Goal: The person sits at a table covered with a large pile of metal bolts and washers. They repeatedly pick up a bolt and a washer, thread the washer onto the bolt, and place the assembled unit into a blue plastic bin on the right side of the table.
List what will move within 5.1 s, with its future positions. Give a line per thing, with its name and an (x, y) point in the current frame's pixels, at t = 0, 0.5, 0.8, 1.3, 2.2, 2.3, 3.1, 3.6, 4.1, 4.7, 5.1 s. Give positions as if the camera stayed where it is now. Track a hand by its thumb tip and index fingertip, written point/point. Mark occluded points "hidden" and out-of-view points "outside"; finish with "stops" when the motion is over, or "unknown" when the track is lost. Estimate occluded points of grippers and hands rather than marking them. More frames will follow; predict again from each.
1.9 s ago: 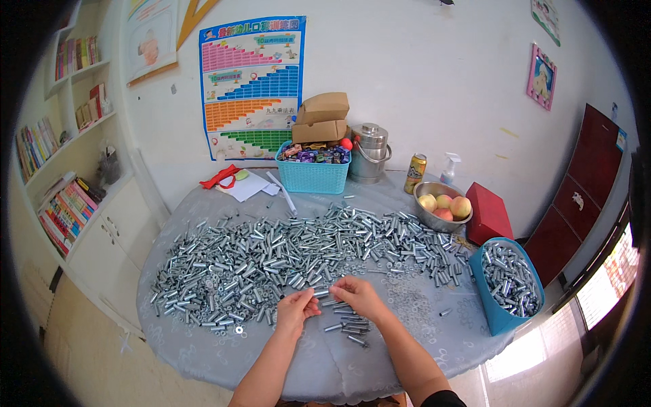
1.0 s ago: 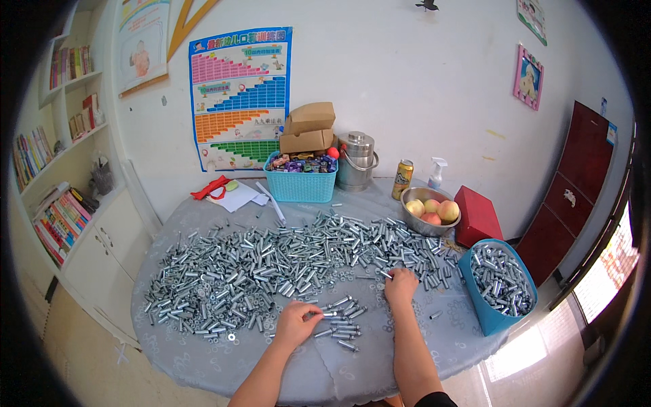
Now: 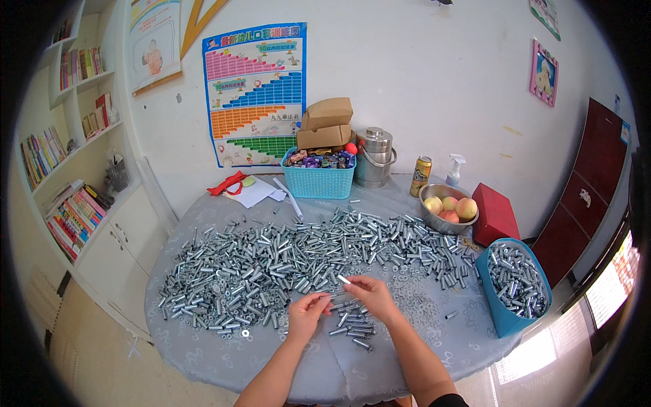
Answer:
silver metal sleeve: (344, 280) (340, 288) (334, 296) (330, 294) (332, 295) (332, 295) (334, 296) (333, 295) (326, 291) stops
small metal washer: hidden hidden hidden hidden (376, 281) (360, 285) (344, 289) (341, 288) hidden hidden hidden
right hand: (347, 289)/(346, 281) (346, 294)/(343, 284) (340, 302)/(336, 291) (373, 283)/(373, 274) (377, 286)/(380, 281) (362, 289)/(362, 284) (349, 292)/(345, 288) (346, 292)/(343, 286) (359, 282)/(355, 274) (358, 287)/(359, 281) (354, 291)/(359, 284)

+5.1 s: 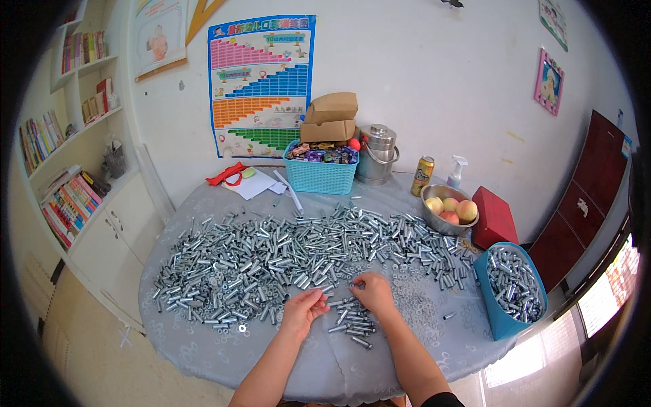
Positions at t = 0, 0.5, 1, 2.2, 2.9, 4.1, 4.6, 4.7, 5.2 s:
small hex nut: (352, 286) (339, 284) (342, 286) (341, 294) hidden hidden hidden hidden hidden
silver threaded bolt: hidden hidden hidden hidden (309, 295) (318, 286) (327, 291) (325, 290) (319, 290)
silver metal sleeve: hidden hidden hidden hidden hidden (372, 272) (333, 289) (328, 287) (321, 289)
left hand: (317, 293)/(321, 292) (317, 293)/(321, 294) (319, 293)/(323, 293) (324, 294)/(326, 291) (314, 299)/(309, 294) (325, 292)/(321, 286) (329, 301)/(326, 293) (328, 299)/(326, 290) (323, 295)/(321, 284)
right hand: (352, 288)/(357, 281) (344, 290)/(341, 281) (348, 281)/(344, 291) (341, 293)/(338, 290) (347, 290)/(347, 287) (361, 275)/(363, 270) (341, 292)/(338, 286) (347, 284)/(344, 279) (400, 277)/(400, 274)

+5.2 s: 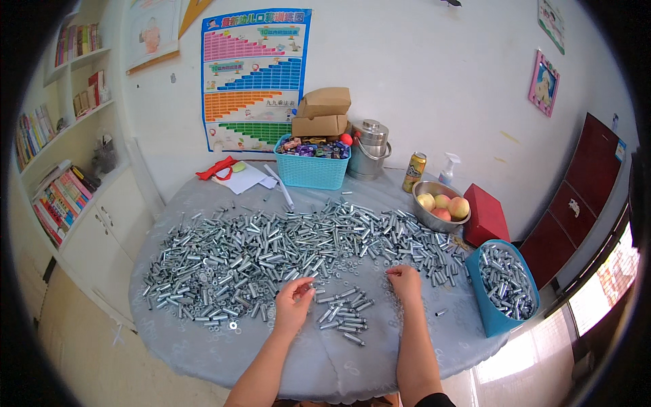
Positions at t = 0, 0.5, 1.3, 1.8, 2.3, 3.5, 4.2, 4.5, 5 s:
small metal washer: hidden hidden hidden (384, 286) (339, 285) (327, 286) (333, 282) hidden hidden
left hand: (314, 291)/(312, 280) (314, 292)/(313, 281) (315, 293)/(313, 282) (314, 292)/(312, 282) (310, 290)/(308, 288) (307, 290)/(308, 287) (314, 290)/(316, 289) (304, 284)/(307, 284) (303, 284)/(307, 285)
right hand: (392, 273)/(391, 270) (390, 277)/(395, 274) (388, 285)/(389, 279) (385, 289)/(387, 282) (341, 289)/(344, 284) (330, 289)/(330, 285) (336, 284)/(334, 280) (342, 279)/(340, 274) (335, 287)/(337, 282)

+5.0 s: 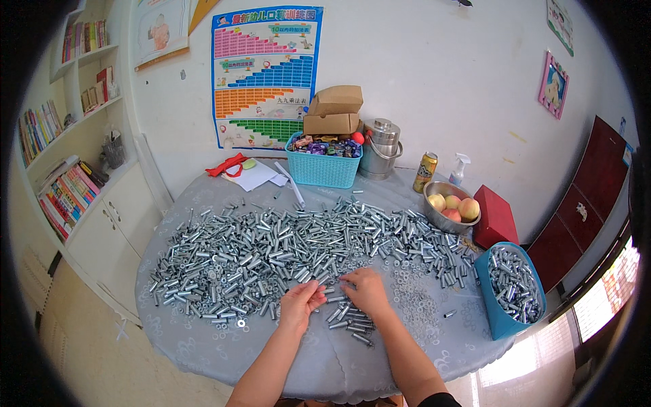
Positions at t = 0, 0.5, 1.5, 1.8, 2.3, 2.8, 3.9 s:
silver threaded bolt: (321, 282) (321, 283) (334, 291) (330, 288) (326, 286) stops
silver metal sleeve: (323, 279) (323, 280) (337, 291) (332, 287) (328, 285) (329, 287) (325, 290)
left hand: (312, 283)/(316, 284) (314, 284)/(317, 285) (325, 290)/(327, 289) (321, 287)/(324, 289) (317, 286)/(319, 288) (318, 286)/(320, 287) (304, 287)/(303, 284)
right hand: (344, 286)/(346, 282) (344, 287)/(343, 280) (345, 281)/(348, 291) (352, 272)/(344, 285) (351, 275)/(341, 281) (352, 275)/(342, 282) (352, 280)/(349, 273)

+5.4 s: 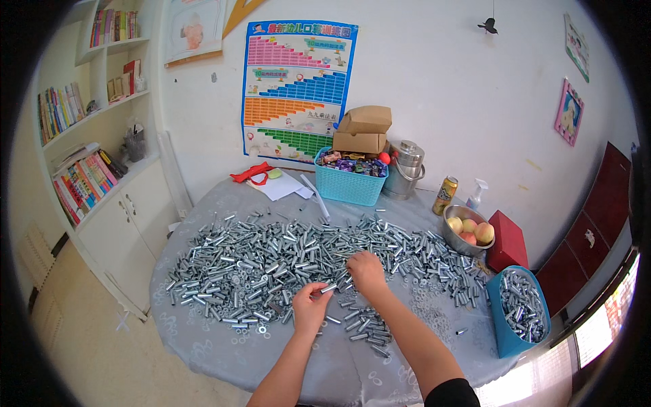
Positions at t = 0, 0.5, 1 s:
silver metal sleeve: (328, 289) (345, 296) (353, 300)
silver threaded bolt: (349, 268) (358, 293) (357, 298)
left hand: (329, 292)/(325, 286) (345, 301)/(344, 295) (355, 310)/(352, 300)
right hand: (351, 268)/(350, 266) (364, 295)/(373, 274) (360, 296)/(358, 289)

